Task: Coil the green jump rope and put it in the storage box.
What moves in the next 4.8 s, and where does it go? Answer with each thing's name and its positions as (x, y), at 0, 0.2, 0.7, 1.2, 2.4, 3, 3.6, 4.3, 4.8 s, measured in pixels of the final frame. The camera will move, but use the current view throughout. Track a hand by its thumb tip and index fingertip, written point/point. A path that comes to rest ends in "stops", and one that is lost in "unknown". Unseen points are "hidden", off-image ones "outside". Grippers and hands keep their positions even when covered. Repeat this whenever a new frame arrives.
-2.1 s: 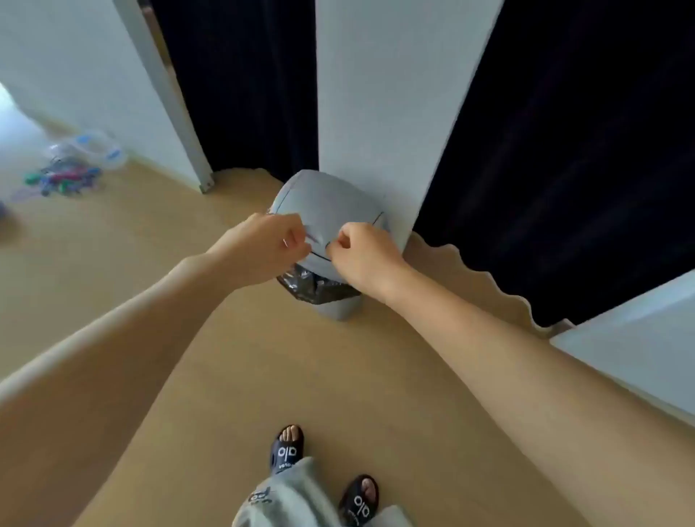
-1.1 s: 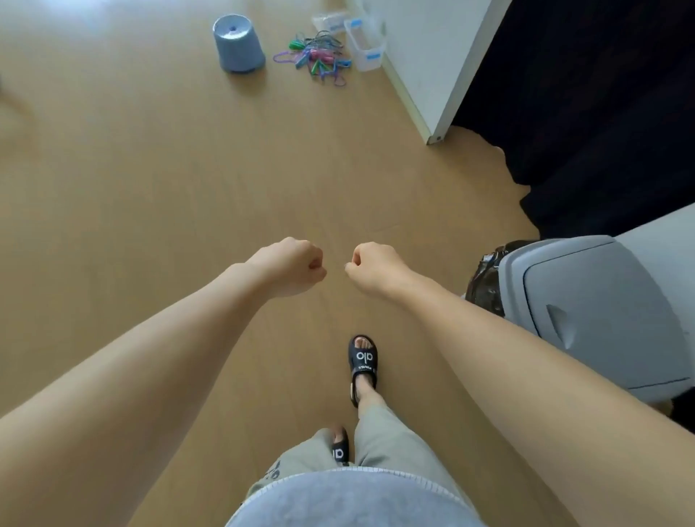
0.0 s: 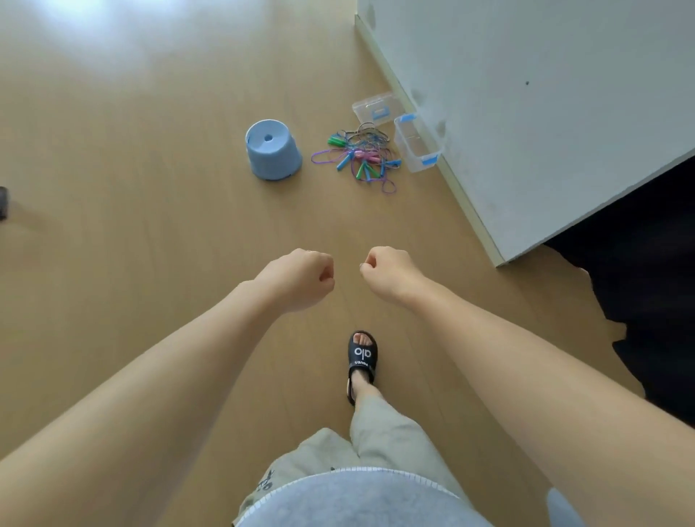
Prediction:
green-handled jump rope with teal cord: (338, 141) (338, 141) (338, 141) (338, 141) (338, 141) (339, 127) (354, 72) (374, 68) (360, 71)
left hand: (325, 276)/(325, 284) (308, 193)/(309, 201) (282, 54)/(271, 48) outside (354, 87)/(362, 91) (348, 106)/(361, 106) (359, 67)/(361, 67) (374, 48)/(366, 50) (365, 58)/(364, 73)
right hand: (367, 264)/(368, 272) (361, 193)/(363, 205) (324, 68)/(320, 70) (348, 6)/(344, 7) (365, 104)/(370, 111) (364, 114)/(363, 115) (359, 65)/(361, 63) (366, 79)/(364, 84) (379, 60)/(374, 57)

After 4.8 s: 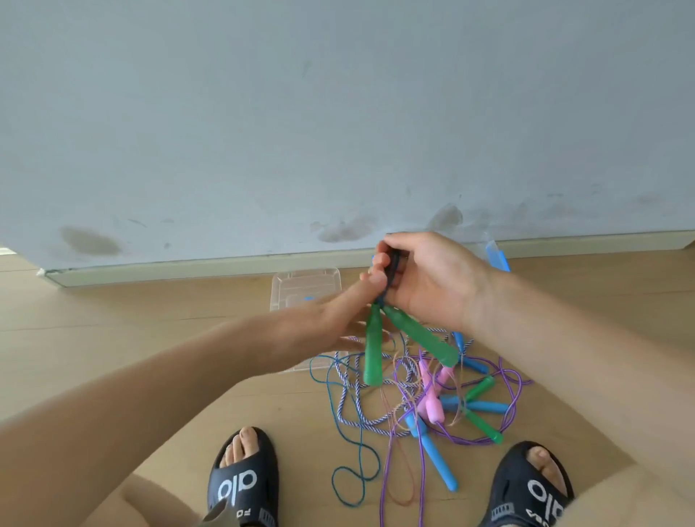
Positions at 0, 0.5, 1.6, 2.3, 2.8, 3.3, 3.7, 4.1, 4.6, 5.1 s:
green-handled jump rope with teal cord: (382, 321) (363, 317) (340, 291) (342, 276) (323, 238) (346, 295) (351, 312) (385, 335) (336, 246) (338, 270)
left hand: (393, 280)/(406, 309) (384, 307)/(383, 312) (360, 314)/(335, 304) (355, 291)/(323, 284) (331, 247)/(311, 272) (355, 302)/(323, 294) (371, 328)/(325, 314) (398, 353)/(372, 330) (349, 249)/(314, 280) (350, 280)/(316, 284)
right hand: (381, 241)/(380, 249) (391, 222)/(387, 220) (345, 255)/(368, 288) (352, 242)/(368, 268) (374, 244)/(368, 247) (352, 296)/(377, 307) (363, 314)/(386, 335) (358, 263)/(398, 289) (367, 270)/(370, 318) (356, 264)/(386, 297)

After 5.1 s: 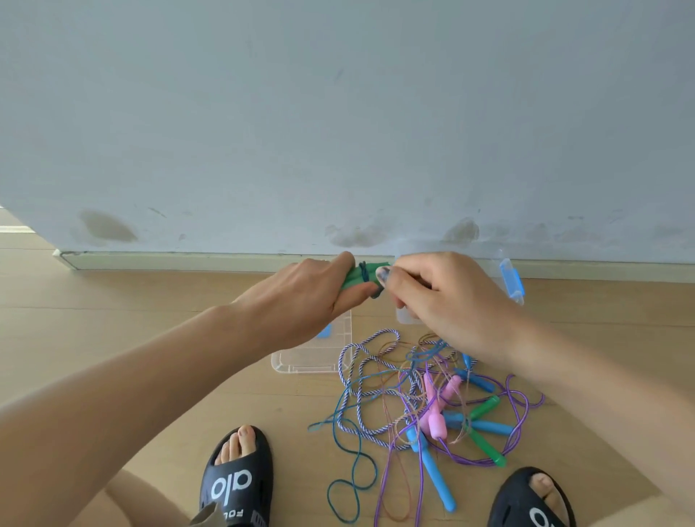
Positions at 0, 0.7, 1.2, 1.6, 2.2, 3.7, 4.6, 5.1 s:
green-handled jump rope with teal cord: (362, 274) (382, 300) (392, 321) (391, 273) (349, 285) (350, 290) (375, 289) (363, 305)
left hand: (375, 285)/(338, 286) (388, 319)/(366, 287) (401, 346)/(367, 309) (378, 291)/(367, 286) (321, 286)/(316, 286) (314, 289)/(326, 290) (354, 292)/(336, 285) (314, 294)/(332, 289)
right hand: (383, 268)/(411, 304) (375, 269)/(414, 296) (364, 271)/(401, 292) (379, 293)/(400, 307) (380, 309)/(391, 341) (346, 301)/(398, 336) (380, 309)/(389, 311) (334, 324)/(372, 357)

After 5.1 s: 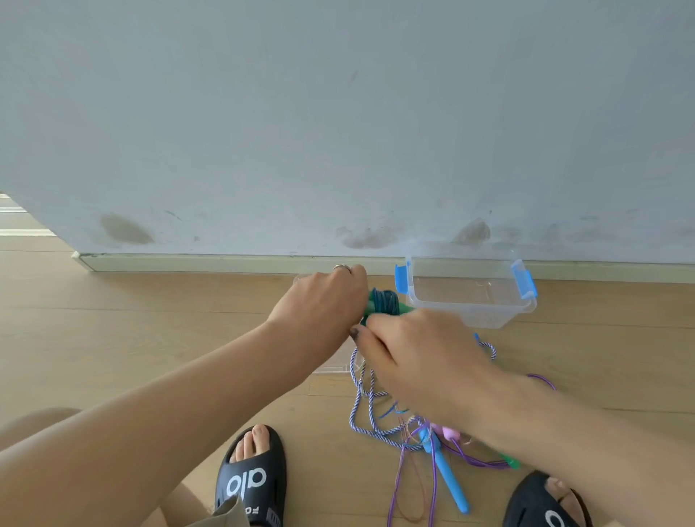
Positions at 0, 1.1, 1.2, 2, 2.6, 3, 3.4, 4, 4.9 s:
green-handled jump rope with teal cord: (380, 303) (397, 315) (410, 324) (357, 270) (404, 328) (404, 318) (361, 276) (398, 330) (357, 302)
left hand: (330, 292)/(348, 288) (367, 303)/(362, 300) (375, 307)/(374, 303) (333, 276)/(319, 278) (356, 325)/(368, 300) (387, 320)/(386, 307) (339, 284)/(329, 275) (365, 319)/(367, 310) (328, 312)/(333, 304)
right hand: (353, 321)/(391, 353) (389, 265)/(450, 289) (391, 256)/(451, 275) (374, 307)/(400, 354) (374, 275)/(417, 303) (374, 295)/(396, 322) (370, 315)/(395, 367) (368, 280)/(403, 308) (371, 330)/(415, 356)

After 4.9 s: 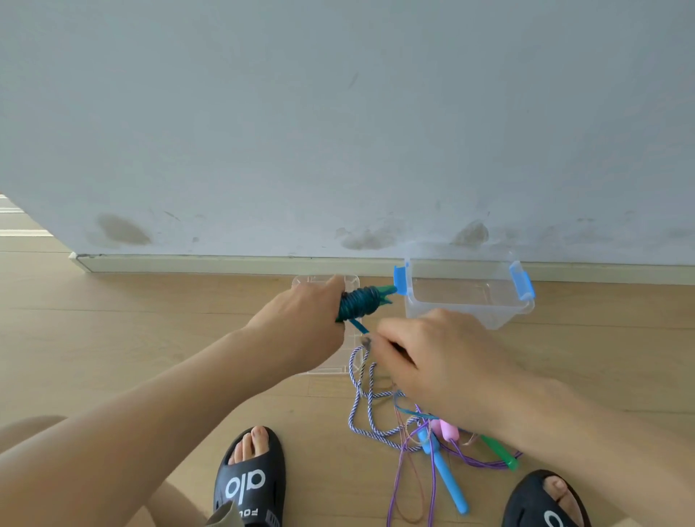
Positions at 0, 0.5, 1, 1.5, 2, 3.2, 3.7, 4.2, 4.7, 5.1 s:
green-handled jump rope with teal cord: (358, 303) (400, 334) (386, 342) (388, 340) (370, 342) (354, 306) (356, 280) (385, 340) (372, 300) (361, 304)
left hand: (329, 313)/(334, 305) (383, 345)/(363, 344) (403, 354)/(366, 353) (409, 366)/(366, 350) (376, 358)/(344, 337) (362, 330)/(355, 323) (354, 327)/(342, 300) (371, 342)/(355, 348) (404, 318)/(350, 324) (350, 325)/(335, 328)
right hand: (373, 330)/(417, 357) (367, 276)/(422, 298) (348, 285)/(395, 312) (383, 285)/(442, 293) (403, 268)/(459, 288) (388, 294)/(440, 326) (379, 327)/(431, 361) (365, 288)/(425, 307) (401, 303)/(425, 327) (377, 337)/(416, 356)

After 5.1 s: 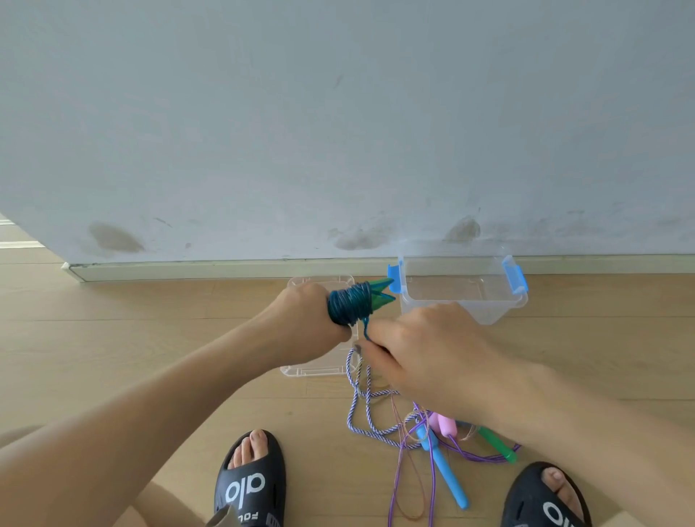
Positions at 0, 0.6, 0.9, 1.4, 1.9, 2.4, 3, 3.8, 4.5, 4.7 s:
green-handled jump rope with teal cord: (351, 303) (395, 351) (396, 341) (380, 346) (395, 359) (394, 339) (380, 305) (383, 298) (384, 288) (386, 286)
left hand: (341, 324)/(326, 328) (433, 358)/(407, 337) (419, 358)/(359, 357) (403, 372)/(334, 359) (417, 365)/(377, 374) (414, 347)/(414, 311) (370, 282)/(380, 300) (373, 273)/(379, 296) (372, 264)/(375, 288) (371, 261)/(377, 285)
right hand: (367, 335)/(405, 353) (354, 298)/(410, 309) (362, 288)/(401, 315) (358, 270)/(380, 288) (353, 315)/(373, 334) (367, 303)/(387, 312) (400, 286)/(394, 289) (399, 286)/(406, 284) (407, 271)/(408, 261) (409, 265)/(408, 270)

